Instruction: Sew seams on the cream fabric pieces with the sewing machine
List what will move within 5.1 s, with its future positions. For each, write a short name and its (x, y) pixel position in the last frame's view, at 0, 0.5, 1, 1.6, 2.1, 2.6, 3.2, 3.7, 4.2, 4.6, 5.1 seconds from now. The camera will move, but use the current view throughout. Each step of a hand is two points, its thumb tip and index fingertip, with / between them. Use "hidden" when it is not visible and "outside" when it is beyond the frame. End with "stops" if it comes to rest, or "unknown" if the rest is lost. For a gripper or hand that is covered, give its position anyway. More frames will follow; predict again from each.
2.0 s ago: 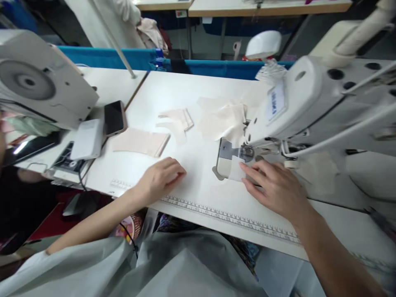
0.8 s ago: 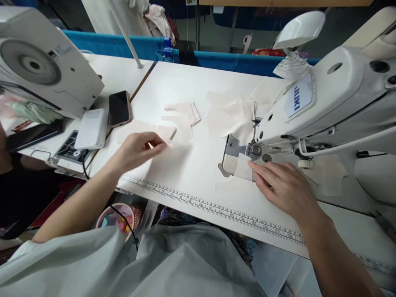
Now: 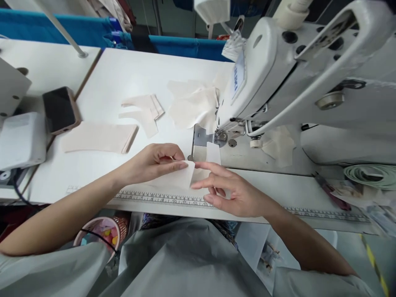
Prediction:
long cream fabric panel: (166, 175) (190, 168) (189, 166) (189, 168) (187, 168) (184, 171) (177, 166) (176, 165) (176, 165) (175, 165) (175, 162)
curved sheer cream fabric piece: (212, 157) (212, 157) (212, 157) (212, 157) (216, 166) (212, 168) (207, 165) stops
left hand: (188, 163)/(183, 170) (213, 146)/(212, 150) (212, 146)/(207, 151) (211, 149)/(206, 151) (210, 149)/(207, 151) (209, 151)/(205, 147) (174, 162)/(179, 153) (178, 172)/(191, 161) (173, 169)/(190, 160) stops
right hand: (208, 195)/(194, 188) (222, 171)/(213, 174) (218, 171)/(210, 175) (218, 174)/(212, 179) (227, 158)/(219, 154) (221, 158)/(217, 151) (220, 156)/(215, 147) (224, 156)/(214, 147) stops

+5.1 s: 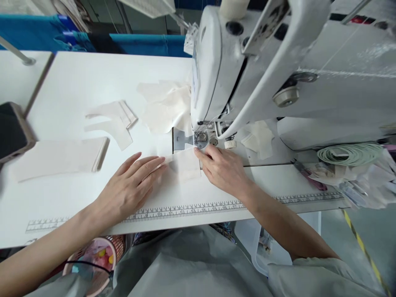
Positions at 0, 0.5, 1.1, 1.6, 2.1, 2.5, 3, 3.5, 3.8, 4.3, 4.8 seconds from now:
curved sheer cream fabric piece: (189, 168) (187, 159) (187, 159) (187, 159) (187, 159) (187, 159) (187, 159) (187, 159) (187, 159) (187, 159) hidden
small sheer cream fabric piece: (259, 139) (259, 139) (266, 141) (266, 140) (271, 138) (272, 138) (269, 136) (285, 140) (311, 191) (199, 225) (185, 168)
left hand: (153, 179)/(172, 167) (195, 187)/(220, 179) (267, 155)/(265, 160) (267, 152)/(266, 153) (275, 153)/(276, 158) (277, 151)/(274, 157) (265, 152)/(267, 157) (268, 149)/(268, 149) (267, 156)/(272, 154) (205, 225)/(198, 219) (185, 151)/(184, 155)
right hand: (207, 158)/(196, 149) (260, 147)/(253, 146) (279, 151)/(273, 157) (283, 150)/(276, 156) (286, 151)/(285, 161) (286, 151)/(289, 163) (291, 143)/(284, 149) (316, 141)/(299, 136) (351, 199)/(331, 187) (209, 229)/(200, 215) (193, 186)/(186, 184)

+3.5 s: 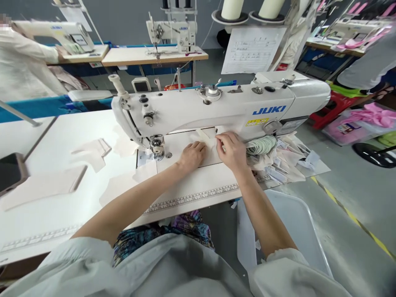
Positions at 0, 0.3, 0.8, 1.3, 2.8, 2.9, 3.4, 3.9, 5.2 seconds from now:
long cream fabric panel: (128, 182) (128, 182) (128, 182) (128, 182) (133, 183) (133, 183) (131, 180) (131, 177) (132, 175)
small sheer cream fabric piece: (211, 144) (209, 168) (142, 206) (144, 177) (152, 176) (152, 177) (154, 172) (156, 171) (157, 169)
left hand: (205, 153)/(207, 154) (200, 157)/(206, 155) (137, 199)/(137, 200) (142, 163)/(141, 166) (148, 161)/(149, 162) (148, 161)/(149, 162) (147, 175)/(153, 166) (151, 175)/(153, 163) (151, 172)/(155, 162)
right hand: (220, 141)/(213, 140) (213, 164)/(207, 161) (139, 200)/(135, 193) (142, 183)/(140, 185) (157, 170)/(155, 165) (156, 171)/(155, 165) (155, 172)/(156, 168) (156, 169)/(155, 162) (156, 165)/(157, 160)

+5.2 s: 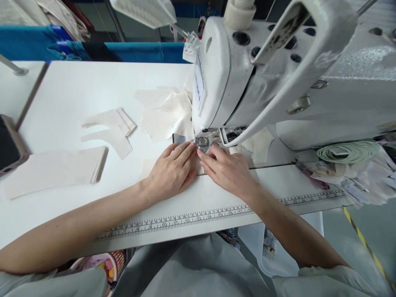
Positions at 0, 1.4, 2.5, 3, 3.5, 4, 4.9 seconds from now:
long cream fabric panel: (165, 166) (167, 166) (166, 166) (167, 166) (166, 166) (165, 164) (165, 153)
small sheer cream fabric piece: (197, 162) (195, 162) (196, 159) (196, 159) (196, 158) (194, 154) (191, 143)
left hand: (196, 169)/(197, 154) (191, 175)/(194, 173) (195, 169)/(197, 165) (196, 170)/(198, 167) (197, 170)/(198, 169) (197, 171)/(199, 168) (193, 158)/(197, 153)
right hand: (203, 160)/(198, 150) (210, 172)/(208, 172) (207, 176)/(205, 171) (208, 178)/(206, 175) (208, 177)/(205, 175) (207, 177)/(201, 174) (205, 165)/(199, 158)

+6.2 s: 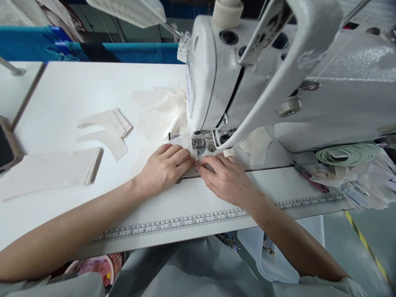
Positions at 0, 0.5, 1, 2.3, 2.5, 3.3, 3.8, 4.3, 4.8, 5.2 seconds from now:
long cream fabric panel: (162, 154) (162, 154) (162, 153) (162, 147) (163, 146) (172, 134) (160, 139) stops
small sheer cream fabric piece: (187, 145) (187, 146) (186, 144) (181, 135) (181, 135) (180, 131) stops
curved sheer cream fabric piece: (112, 141) (112, 141) (112, 141) (112, 141) (112, 141) (112, 141) (106, 142) (115, 156) (178, 175) (182, 167)
bunch of sewn cream fabric pieces: (162, 113) (162, 113) (162, 113) (162, 113) (162, 113) (163, 100) (169, 88) stops
left hand: (190, 162)/(192, 161) (188, 164)/(191, 163) (189, 166)/(192, 163) (188, 160)/(194, 150) (188, 159)/(193, 149) (181, 105)/(181, 101) (109, 132)/(110, 132) (99, 151)/(103, 150) (181, 209)/(188, 195) (192, 208)/(196, 188)
right hand: (206, 170)/(201, 169) (206, 171)/(200, 168) (207, 170)/(199, 164) (209, 150)/(207, 147) (210, 144)/(208, 146) (213, 151)/(210, 151) (213, 155)/(208, 151) (213, 156)/(207, 154) (207, 166)/(200, 163) (198, 175)/(191, 163)

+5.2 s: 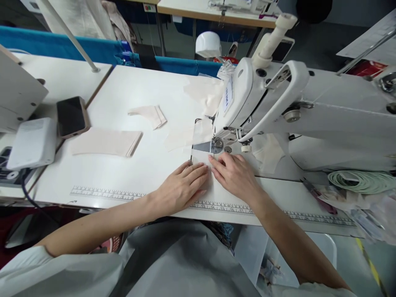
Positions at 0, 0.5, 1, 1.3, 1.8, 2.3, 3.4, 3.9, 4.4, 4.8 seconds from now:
curved sheer cream fabric piece: (200, 160) (206, 160) (208, 161) (207, 162) (207, 161) (208, 164) (208, 164) (208, 164) (210, 168) (207, 170)
long cream fabric panel: (108, 142) (108, 142) (105, 143) (103, 144) (139, 169) (153, 188) (189, 164) stops
left hand: (205, 190)/(211, 176) (121, 149)/(123, 148) (119, 148)/(119, 149) (116, 147)/(119, 151) (162, 194)/(167, 177) (161, 211)/(172, 208) (208, 151)/(207, 153) (209, 151)/(207, 153) (209, 151)/(208, 153) (207, 151)/(203, 149)
right hand: (214, 167)/(209, 158) (214, 166)/(211, 157) (217, 163)/(213, 154) (218, 163)/(213, 155) (219, 164)/(212, 156) (202, 218)/(194, 220) (215, 173)/(209, 177) (217, 172)/(210, 177) (222, 163)/(216, 157) (217, 164)/(214, 156)

